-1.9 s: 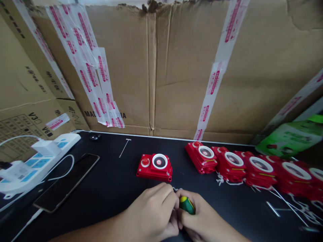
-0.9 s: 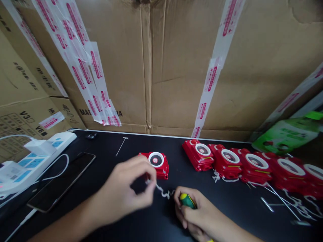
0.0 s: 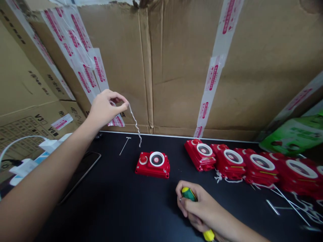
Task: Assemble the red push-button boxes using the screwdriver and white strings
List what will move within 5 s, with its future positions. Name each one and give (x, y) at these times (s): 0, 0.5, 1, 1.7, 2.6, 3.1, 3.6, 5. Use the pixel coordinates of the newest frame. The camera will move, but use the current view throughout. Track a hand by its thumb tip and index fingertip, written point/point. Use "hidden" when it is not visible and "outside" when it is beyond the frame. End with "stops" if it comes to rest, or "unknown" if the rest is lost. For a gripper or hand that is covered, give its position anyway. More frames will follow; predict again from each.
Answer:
green and yellow screwdriver: (198, 214) (198, 214) (198, 215) (199, 215) (203, 210) (166, 139) (161, 141) (205, 196)
white string: (136, 124) (134, 131) (131, 139) (133, 139) stops
left hand: (127, 104)/(127, 103) (128, 118)/(127, 118) (125, 138)/(124, 135) (130, 136)/(130, 135) (127, 143)/(125, 141) (133, 140)/(131, 139) (131, 138)/(132, 136) (155, 180)/(156, 159)
right hand: (183, 208)/(180, 198) (180, 206)/(180, 199) (177, 206)/(181, 200) (177, 205)/(182, 202) (182, 193)/(183, 188) (148, 135)/(151, 136) (146, 139)/(148, 138) (194, 168)/(188, 172)

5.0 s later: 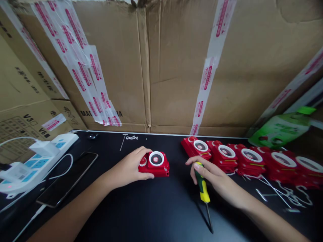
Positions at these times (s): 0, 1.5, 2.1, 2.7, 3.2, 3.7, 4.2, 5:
green and yellow screwdriver: (203, 188) (177, 144) (176, 145) (175, 147) (174, 148) (173, 147) stops
left hand: (155, 177)/(155, 157) (158, 183)/(162, 167) (157, 183)/(162, 167) (157, 183)/(162, 168) (157, 183)/(162, 167) (157, 186)/(162, 167) (157, 188)/(161, 167) (156, 190)/(162, 166)
right hand: (192, 163)/(186, 167) (172, 141)/(173, 137) (172, 142)/(173, 138) (169, 145)/(171, 141) (169, 142)/(172, 140) (169, 142)/(176, 134) (170, 139)/(172, 133) (169, 141)/(176, 135)

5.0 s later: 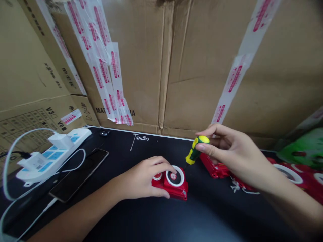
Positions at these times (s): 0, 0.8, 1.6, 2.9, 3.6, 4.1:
green and yellow screwdriver: (194, 153) (200, 150) (201, 156) (204, 157) (202, 154) (205, 157)
left hand: (170, 201)/(177, 174) (170, 200)/(177, 175) (170, 195)/(177, 175) (172, 194)/(179, 176) (173, 198)/(179, 176) (173, 197)/(178, 175)
right hand: (193, 148)/(199, 141) (197, 146)/(199, 138) (199, 153)/(204, 140) (199, 157)/(203, 144) (195, 152)/(204, 143) (204, 157)/(210, 138)

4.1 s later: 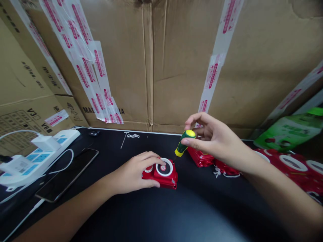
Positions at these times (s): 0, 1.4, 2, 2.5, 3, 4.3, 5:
right hand: (181, 145)/(188, 129) (181, 136)/(190, 136) (191, 141)/(180, 141) (180, 141)/(184, 134) (186, 135)/(182, 134) (189, 129)/(183, 132) (184, 130)/(189, 132)

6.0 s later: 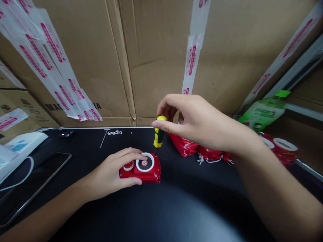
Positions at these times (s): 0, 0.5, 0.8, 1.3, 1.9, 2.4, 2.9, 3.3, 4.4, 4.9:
right hand: (154, 123)/(161, 120) (167, 128)/(155, 124) (155, 124)/(155, 120) (157, 119)/(157, 117) (152, 121)/(154, 124) (148, 125)/(149, 123) (158, 123)/(149, 131) (149, 123)/(154, 118) (153, 122)/(154, 120) (162, 126)/(157, 132)

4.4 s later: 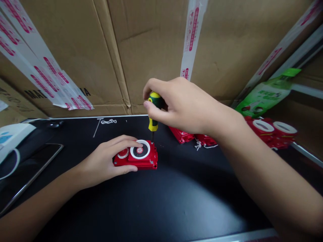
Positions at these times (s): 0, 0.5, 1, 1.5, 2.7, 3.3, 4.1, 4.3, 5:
green and yellow screwdriver: (153, 117) (154, 119) (157, 120) (157, 116) (153, 114) (156, 116) (157, 115) (156, 115) (157, 105)
right hand: (146, 104)/(148, 102) (155, 107)/(151, 115) (134, 106)/(145, 97) (153, 105)/(139, 95) (150, 102)/(140, 83) (155, 100)/(137, 97) (155, 104)/(155, 100) (159, 108)/(150, 100) (166, 103)/(148, 85)

